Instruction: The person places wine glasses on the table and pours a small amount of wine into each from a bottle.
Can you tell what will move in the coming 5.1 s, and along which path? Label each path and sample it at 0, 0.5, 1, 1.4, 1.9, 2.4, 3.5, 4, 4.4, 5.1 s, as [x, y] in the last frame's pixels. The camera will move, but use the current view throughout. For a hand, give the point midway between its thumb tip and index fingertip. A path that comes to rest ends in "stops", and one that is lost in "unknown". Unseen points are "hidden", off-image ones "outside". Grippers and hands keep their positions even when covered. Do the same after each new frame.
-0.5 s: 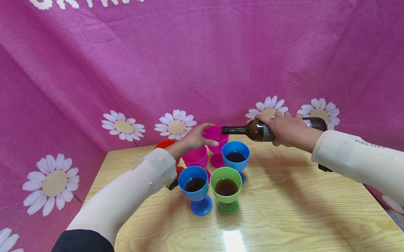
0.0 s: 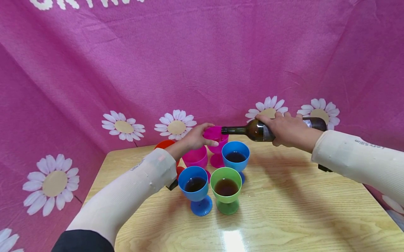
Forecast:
dark green wine bottle: [276, 129] [276, 129] [276, 129] [276, 129] [276, 130] [273, 135] [266, 143] [264, 145] [265, 147] [267, 148]
right hand: [264, 132] [265, 132] [264, 132] [264, 132] [264, 133] [263, 135] [260, 142] [262, 143] [261, 144] [265, 144]

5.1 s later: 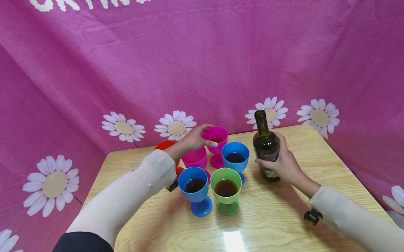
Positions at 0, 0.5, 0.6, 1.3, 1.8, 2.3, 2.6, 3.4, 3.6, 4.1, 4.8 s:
dark green wine bottle: [267, 148] [273, 149] stops
left hand: [217, 134] [217, 134] [217, 134] [217, 134] [215, 133] [211, 134] [208, 137] [203, 147] [202, 148] stops
right hand: [264, 145] [271, 145] stops

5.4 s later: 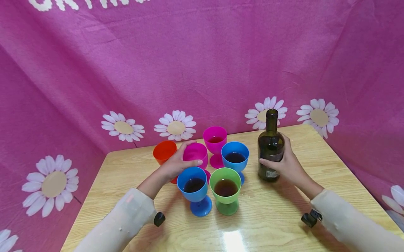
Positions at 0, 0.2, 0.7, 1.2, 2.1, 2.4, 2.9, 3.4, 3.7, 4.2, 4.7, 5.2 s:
dark green wine bottle: [271, 148] [267, 146] [262, 139] [256, 134] [250, 129] [248, 129] stops
right hand: [268, 144] [264, 144] [258, 137] [253, 135] [244, 132] [242, 131] stops

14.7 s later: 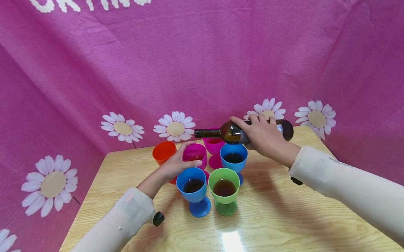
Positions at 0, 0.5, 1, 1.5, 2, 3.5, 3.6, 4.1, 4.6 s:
dark green wine bottle: [246, 132] [250, 134] [252, 137] [258, 143] [261, 146] hidden [267, 147] stops
left hand: [201, 151] [201, 151] [202, 151] [201, 151] [201, 151] [170, 140] [170, 143] [171, 146] [173, 147]
right hand: [238, 133] [243, 133] [250, 136] [255, 140] [259, 143] unknown

